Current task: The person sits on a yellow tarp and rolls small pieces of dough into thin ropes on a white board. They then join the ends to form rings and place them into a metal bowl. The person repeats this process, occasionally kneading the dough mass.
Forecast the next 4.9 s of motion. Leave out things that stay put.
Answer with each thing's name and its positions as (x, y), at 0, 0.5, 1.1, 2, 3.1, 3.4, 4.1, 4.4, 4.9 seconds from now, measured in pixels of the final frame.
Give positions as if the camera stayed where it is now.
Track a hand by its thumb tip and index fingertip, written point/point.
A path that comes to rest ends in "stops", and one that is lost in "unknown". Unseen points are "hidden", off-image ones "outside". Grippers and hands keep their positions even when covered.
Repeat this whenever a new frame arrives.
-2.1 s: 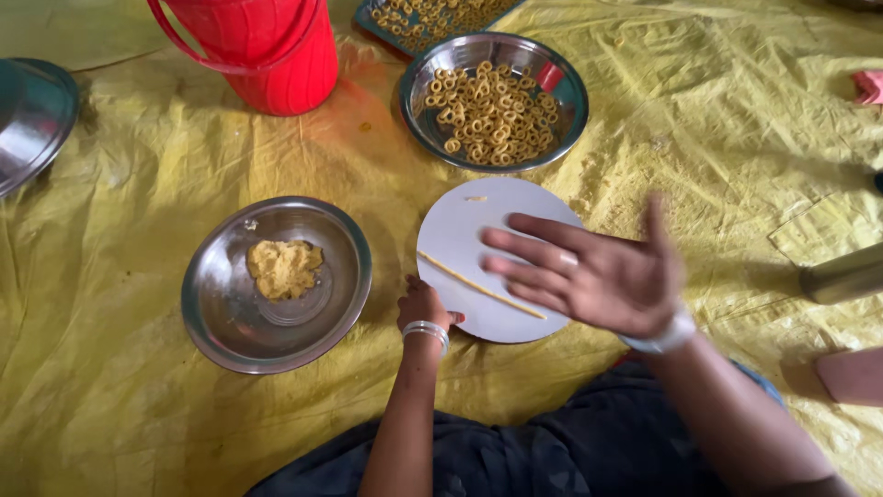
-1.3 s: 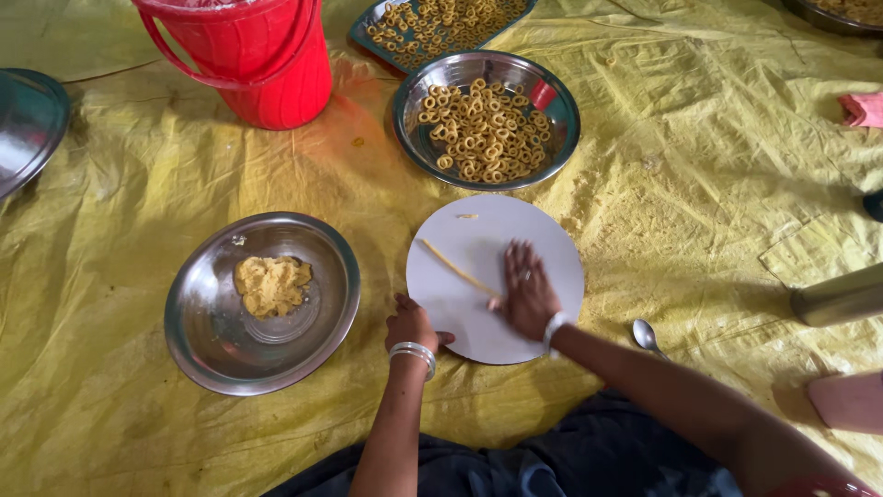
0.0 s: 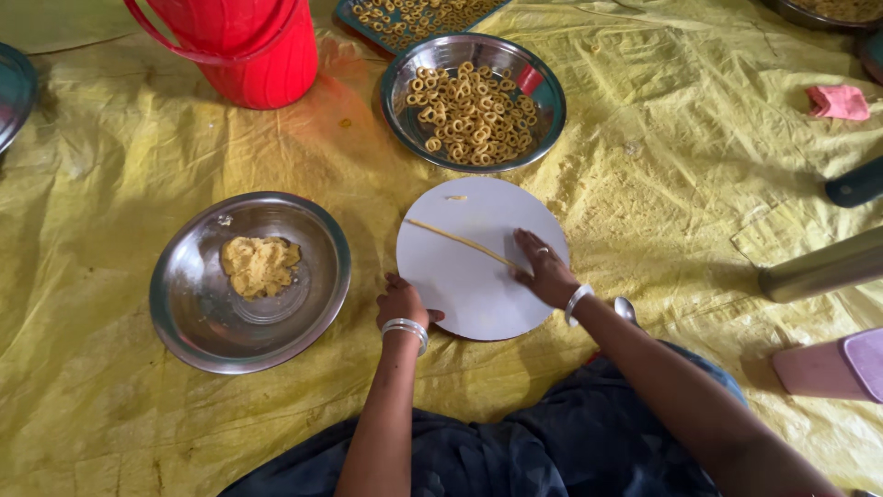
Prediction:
thin yellow dough rope: (466, 243) (464, 245) (463, 256) (452, 270) (443, 256) stops
left hand: (444, 318)/(385, 272) (442, 320)/(382, 274) (443, 318)/(380, 271) (440, 317)/(414, 271) (464, 285)/(467, 284) (457, 282)/(450, 265) (459, 278)/(458, 268) (457, 282)/(457, 267) (460, 292)/(453, 265)
right hand: (515, 270)/(516, 238) (456, 285)/(476, 239) (443, 303)/(465, 258) (467, 332)/(492, 276) (485, 299)/(482, 290) (486, 292)/(481, 283) (477, 280)/(477, 272) (473, 283)/(473, 277) (475, 286)/(471, 280)

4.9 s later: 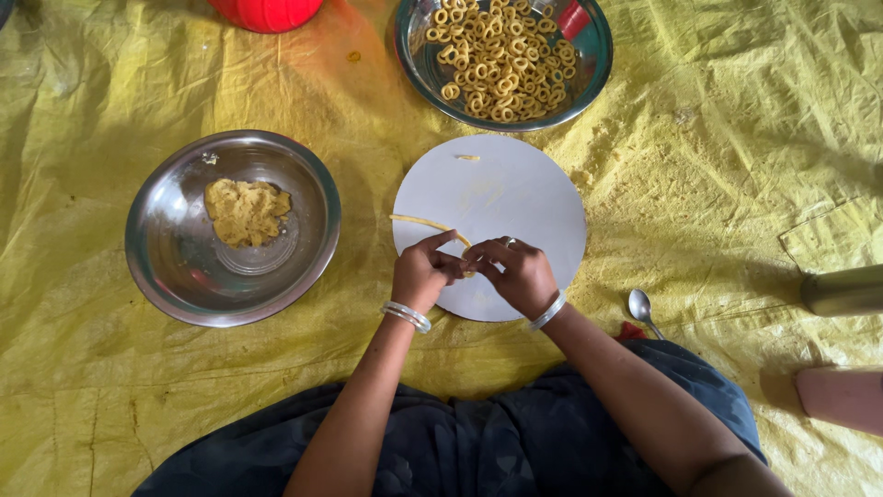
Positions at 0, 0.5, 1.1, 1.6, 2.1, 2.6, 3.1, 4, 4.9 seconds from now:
thin yellow dough rope: (439, 226) (435, 227) (435, 227) (487, 242) (446, 226) (472, 212) (481, 216) (473, 225) (477, 223)
small dough ring: hidden (470, 278) (457, 299) hidden hidden hidden hidden hidden hidden
left hand: (459, 263)/(455, 232) (466, 269)/(457, 231) (461, 279)/(463, 260) (480, 202)/(477, 215) (457, 236)/(460, 231) (472, 227)/(471, 216) (479, 232)/(477, 221) (479, 255)/(466, 225) (469, 212)/(491, 191)
right hand: (474, 261)/(470, 255) (477, 261)/(467, 260) (489, 246)/(484, 237) (491, 243)/(485, 230) (494, 230)/(493, 222) (491, 239)/(494, 229) (489, 236)/(498, 229) (492, 249)/(484, 244) (497, 231)/(490, 213)

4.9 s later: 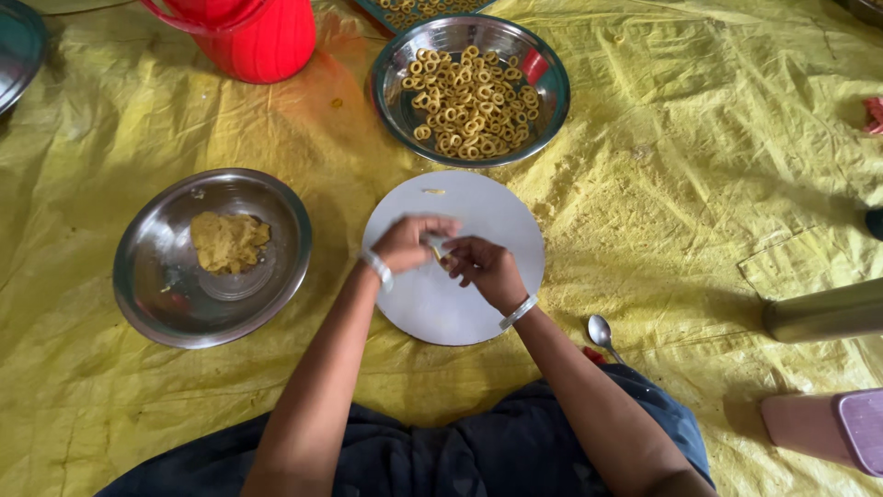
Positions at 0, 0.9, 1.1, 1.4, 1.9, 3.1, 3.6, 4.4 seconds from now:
thin yellow dough rope: (437, 254) (430, 250) (432, 261) (436, 257) (423, 274) (416, 262) (422, 243) (468, 269)
left hand: (433, 244)/(453, 224) (523, 244)/(504, 189) (522, 262)/(505, 207) (525, 240)/(503, 190) (509, 285)/(489, 225) (502, 263)/(479, 209) (502, 229)/(488, 183) (478, 280)/(462, 229)
right hand: (457, 261)/(450, 245) (533, 214)/(538, 204) (544, 209)/(554, 199) (540, 212)/(555, 200) (551, 208)/(563, 202) (557, 211)/(563, 207) stops

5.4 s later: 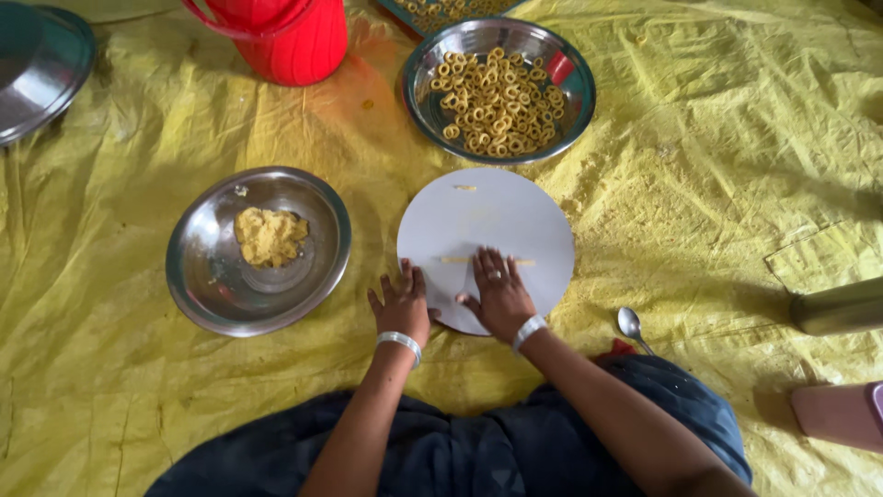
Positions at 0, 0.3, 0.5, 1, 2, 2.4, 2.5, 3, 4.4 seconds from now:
left hand: (437, 309)/(415, 263) (434, 315)/(414, 256) (432, 317)/(412, 253) (433, 314)/(413, 252) (418, 293)/(416, 255) (407, 281)/(402, 238) (407, 284)/(393, 234) (413, 286)/(390, 230) (410, 287)/(400, 234)
right hand: (457, 299)/(478, 254) (453, 297)/(476, 248) (454, 289)/(477, 241) (467, 336)/(477, 278) (432, 293)/(449, 241) (425, 292)/(447, 246) (424, 279)/(447, 234) (422, 285)/(447, 240) (436, 294)/(466, 244)

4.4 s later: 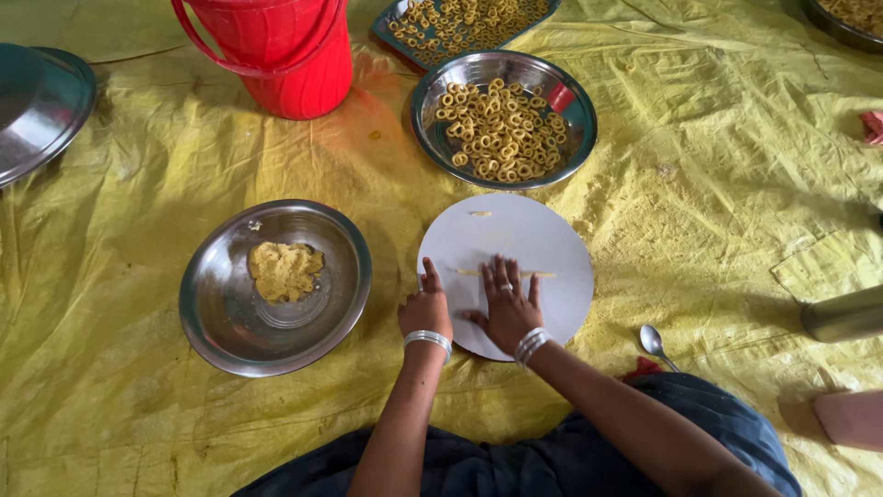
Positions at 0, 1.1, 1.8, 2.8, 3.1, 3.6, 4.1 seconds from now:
right hand: (463, 315)/(489, 263) (490, 293)/(512, 247) (503, 328)/(536, 278) (507, 329)/(543, 280) (507, 297)/(540, 253) (504, 299)/(539, 255) (502, 326)/(537, 279)

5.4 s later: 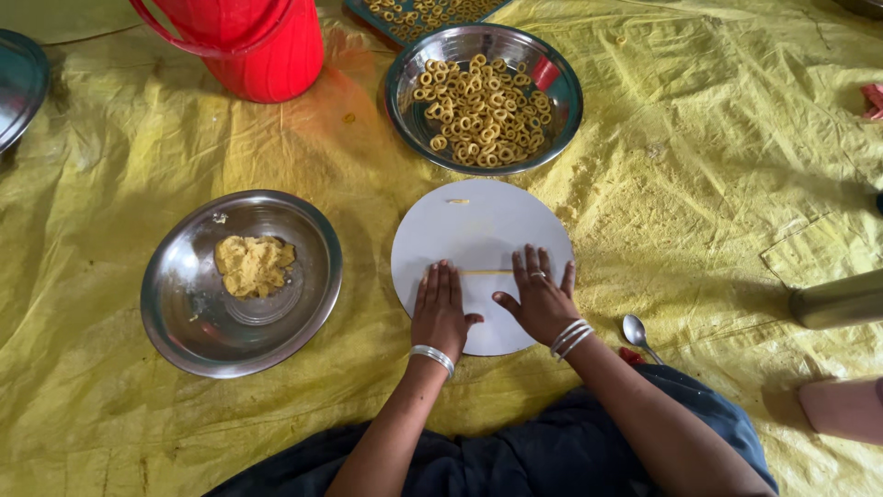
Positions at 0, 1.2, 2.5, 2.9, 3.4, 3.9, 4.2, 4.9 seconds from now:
thin yellow dough rope: (486, 272) (479, 276) (479, 264) (472, 271) (478, 277) (468, 278) (460, 275) (469, 279)
left hand: (481, 316)/(448, 266) (477, 311)/(431, 273) (462, 291)/(433, 251) (461, 303)/(430, 273) (461, 282)/(451, 296) (491, 292)/(498, 294) (453, 271)/(450, 259) (465, 282)/(465, 264)
right hand: (491, 295)/(515, 251) (505, 278)/(529, 247) (497, 272)/(518, 244) (512, 259)/(512, 244) (525, 267)/(523, 255) (503, 287)/(505, 284) (491, 298)/(496, 292) (486, 273)/(481, 273)

